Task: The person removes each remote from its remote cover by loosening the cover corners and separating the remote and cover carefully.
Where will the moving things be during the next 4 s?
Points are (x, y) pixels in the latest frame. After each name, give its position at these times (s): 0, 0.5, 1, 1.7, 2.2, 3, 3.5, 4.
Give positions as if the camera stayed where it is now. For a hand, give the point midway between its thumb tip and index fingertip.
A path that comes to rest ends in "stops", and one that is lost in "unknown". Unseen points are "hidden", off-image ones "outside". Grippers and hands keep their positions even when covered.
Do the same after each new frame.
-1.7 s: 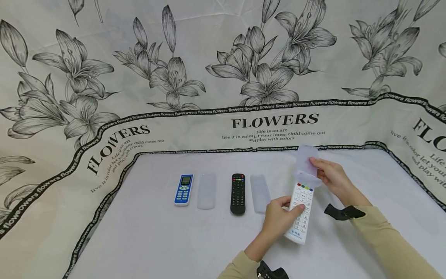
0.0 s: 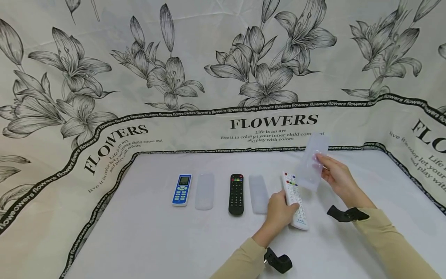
left hand: (301, 198) (297, 200) (301, 183) (298, 183) (296, 187) (297, 184) (299, 185) (300, 188)

